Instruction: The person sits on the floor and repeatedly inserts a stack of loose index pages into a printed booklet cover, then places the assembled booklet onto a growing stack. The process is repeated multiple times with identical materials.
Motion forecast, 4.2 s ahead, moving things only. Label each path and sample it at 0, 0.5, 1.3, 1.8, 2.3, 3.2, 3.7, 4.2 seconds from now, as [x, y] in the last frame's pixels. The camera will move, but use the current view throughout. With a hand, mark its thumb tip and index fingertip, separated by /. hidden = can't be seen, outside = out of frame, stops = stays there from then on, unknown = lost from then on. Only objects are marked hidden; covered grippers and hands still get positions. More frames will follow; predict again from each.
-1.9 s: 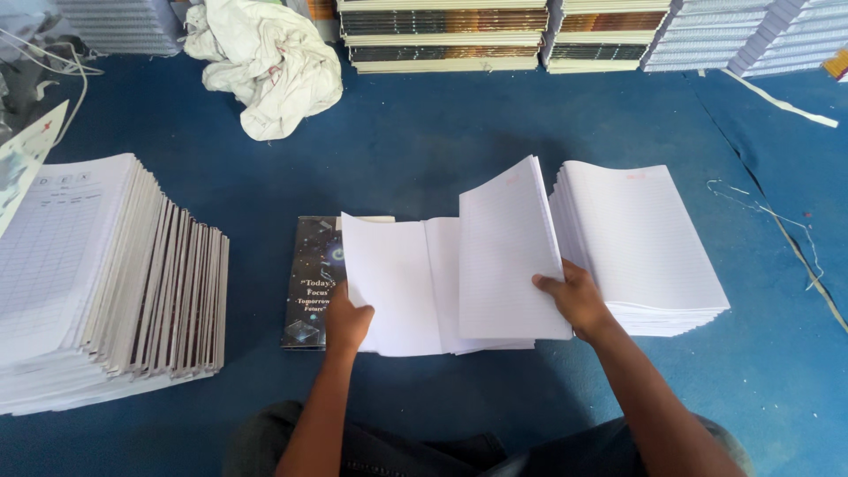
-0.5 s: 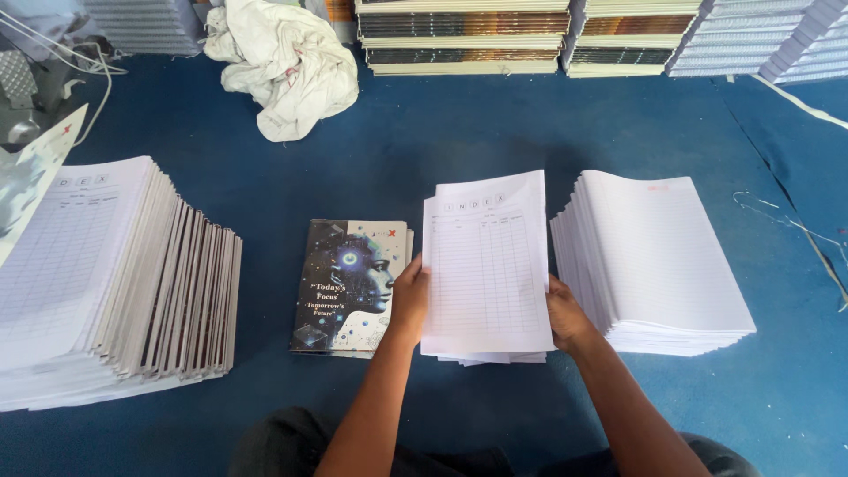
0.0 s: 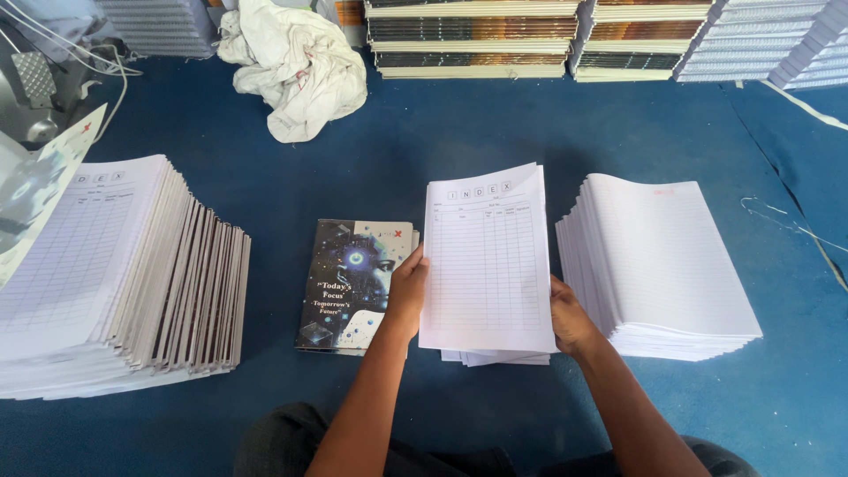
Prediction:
folded index sheet: [486, 262] [487, 261] [490, 261] [497, 262] [485, 275] [499, 284] [495, 288] [460, 290]
left hand: [427, 260]/[434, 242] [427, 255]/[438, 242] [451, 256]/[455, 256] [457, 258]/[465, 255] [450, 269]/[449, 268] [418, 326]/[375, 287] [408, 300]/[398, 301] [420, 305]/[404, 300]
right hand: [524, 288]/[518, 275] [522, 289]/[517, 274] [526, 285]/[517, 282] [569, 259]/[534, 265] [508, 289]/[513, 284] [524, 295]/[527, 285] [518, 299]/[522, 286] [470, 305]/[471, 294]

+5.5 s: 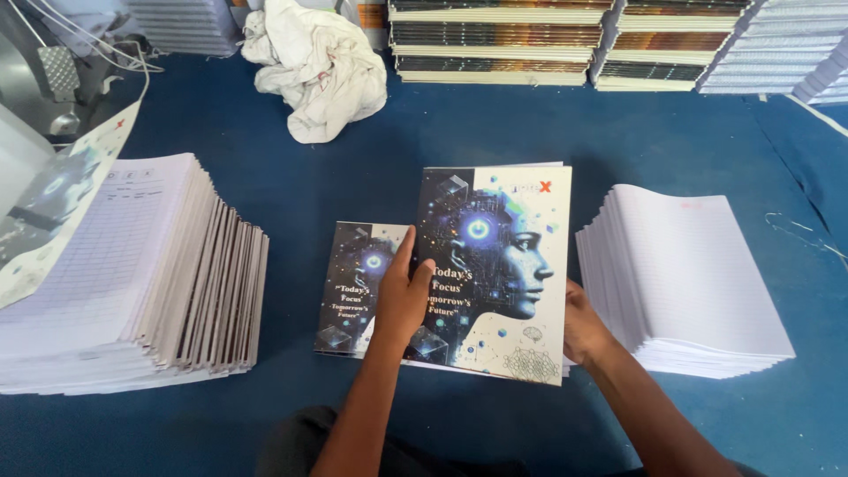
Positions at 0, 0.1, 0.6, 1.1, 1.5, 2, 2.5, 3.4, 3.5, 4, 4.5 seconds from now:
printed booklet cover with a blue face: [490, 272] [496, 276] [504, 272] [508, 272] [514, 270] [510, 269] [462, 262] [102, 176] [66, 182] [62, 238] [72, 245]
left hand: [432, 262]/[411, 225] [437, 267]/[418, 232] [445, 263]/[426, 228] [450, 262]/[430, 228] [461, 265]/[443, 224] [458, 267]/[440, 228] [408, 249]/[395, 221] [16, 166]/[21, 148] outside outside outside
right hand: [534, 293]/[531, 279] [538, 298]/[533, 288] [547, 299]/[551, 287] [548, 301]/[551, 288] [554, 300]/[563, 284] [561, 277]/[546, 267] [517, 281]/[507, 266] [167, 205]/[175, 177] [130, 206]/[145, 181] [113, 258]/[135, 246] [121, 263]/[156, 241]

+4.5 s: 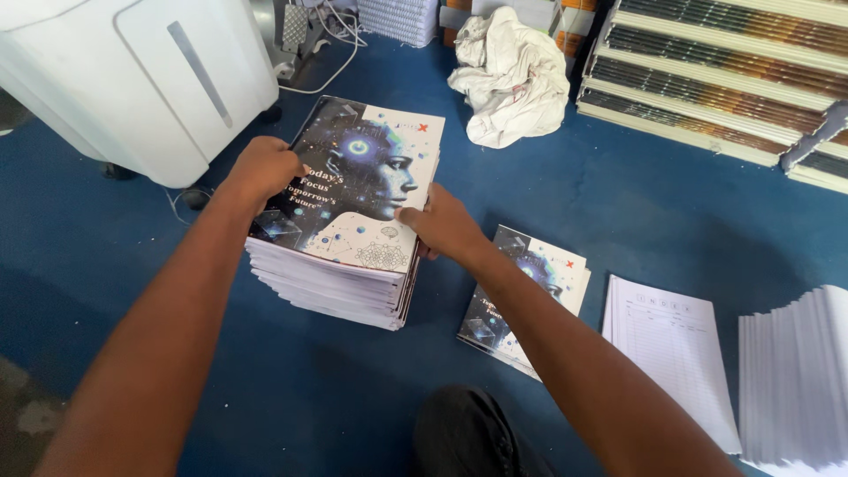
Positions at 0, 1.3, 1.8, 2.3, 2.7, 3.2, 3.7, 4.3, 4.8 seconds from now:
printed booklet cover with a blue face: [351, 183] [354, 160] [547, 169] stops
left hand: [312, 166]/[310, 164] [339, 164]/[337, 140] [578, 250]/[584, 222] [640, 370]/[642, 346] [635, 389]/[616, 375] [631, 390]/[607, 370] [641, 404]/[620, 402] [646, 404]/[617, 391] [649, 394]/[641, 402]
right hand: [397, 212]/[413, 201] [565, 244]/[572, 227] [746, 396]/[746, 382] [693, 419]/[724, 406] [662, 424]/[690, 403] [655, 434]/[678, 411] stops

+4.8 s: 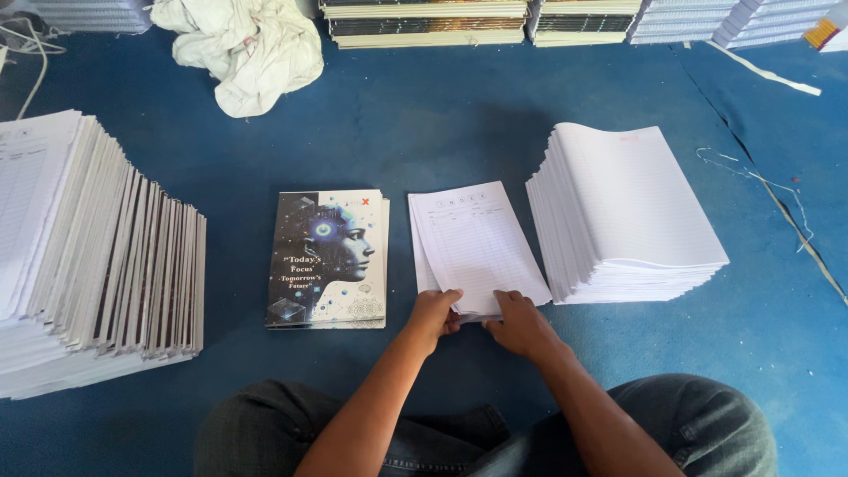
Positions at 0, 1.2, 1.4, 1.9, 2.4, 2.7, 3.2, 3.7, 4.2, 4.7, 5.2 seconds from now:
stack of folded index sheets: [474, 250] [467, 253] [491, 317] stops
folded index sheet: [480, 248] [470, 253] [469, 253] [468, 250] [445, 251] [435, 252] stops
left hand: [461, 290]/[463, 299] [430, 299]/[423, 267] [434, 304]/[432, 279] [433, 304]/[427, 282] [429, 266]/[418, 261] [384, 267]/[370, 252] [372, 263]/[334, 268] [355, 286]/[326, 271] [386, 268]/[373, 247] [436, 274]/[434, 257] [534, 231]/[538, 236]
right hand: [486, 324]/[500, 290] [481, 309]/[523, 280] [475, 313]/[527, 283] [473, 312]/[508, 271] [461, 321]/[448, 276] [461, 311]/[477, 280] [473, 314]/[484, 281] [477, 311]/[491, 280] [532, 246]/[539, 222] [589, 254]/[607, 223] [583, 228]/[596, 203]

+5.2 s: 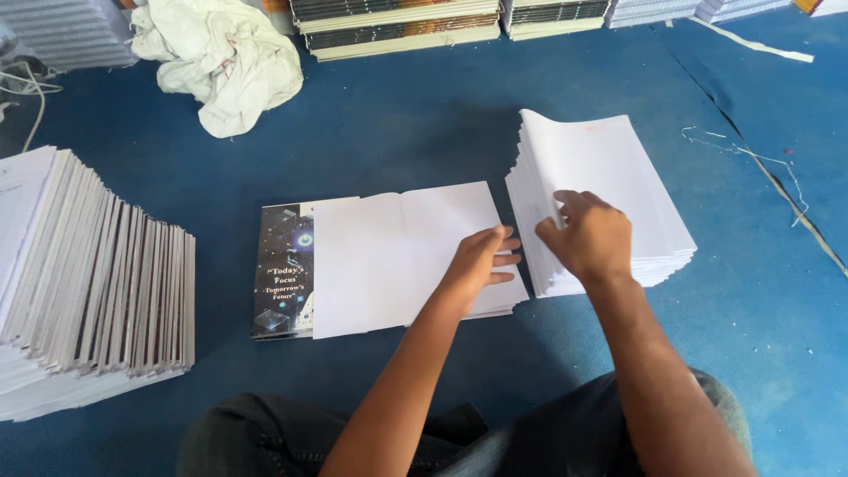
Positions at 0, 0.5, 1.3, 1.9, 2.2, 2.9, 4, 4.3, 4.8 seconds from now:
folded index sheet: [408, 260] [408, 260] [408, 260] [408, 260] [408, 260] [408, 259] [428, 243] [441, 239] [429, 241]
folded bundle of lined pages: [603, 183] [581, 190] [550, 198] [502, 194] [472, 205] [468, 216] [484, 218] [472, 149] [451, 138]
left hand: [500, 226]/[510, 231] [530, 210]/[544, 223] [503, 224]/[507, 228] [449, 235]/[458, 236] [425, 247]/[433, 249] [358, 303]/[306, 291] [405, 276]/[395, 266] [410, 270]/[411, 269] [382, 254]/[391, 242]
right hand: [546, 219]/[558, 193] [556, 222]/[569, 204] [583, 223]/[615, 228] [536, 218]/[540, 218] [502, 237]/[509, 223] [491, 246]/[492, 232] [482, 256]/[486, 241] [475, 255]/[482, 240] [466, 245]/[471, 236]

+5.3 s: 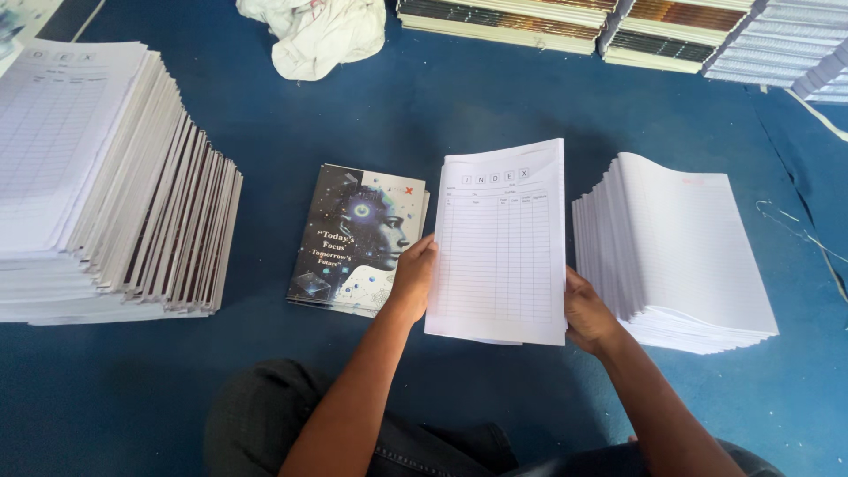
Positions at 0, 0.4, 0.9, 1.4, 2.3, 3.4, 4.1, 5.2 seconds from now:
folded index sheet: [498, 246] [496, 243] [494, 241] [495, 243] [490, 258] [501, 269] [493, 251] [502, 256]
left hand: [437, 243]/[450, 236] [433, 241]/[447, 233] [432, 239]/[448, 232] [445, 243]/[452, 249] [459, 241]/[470, 246] [458, 252]/[468, 255] [451, 246]/[458, 245] [402, 261]/[397, 267]
right hand: [535, 280]/[536, 259] [536, 283]/[533, 259] [533, 286]/[531, 262] [533, 290]/[533, 265] [580, 248]/[519, 273] [551, 258]/[541, 252] [518, 279]/[524, 266] [524, 283]/[526, 264]

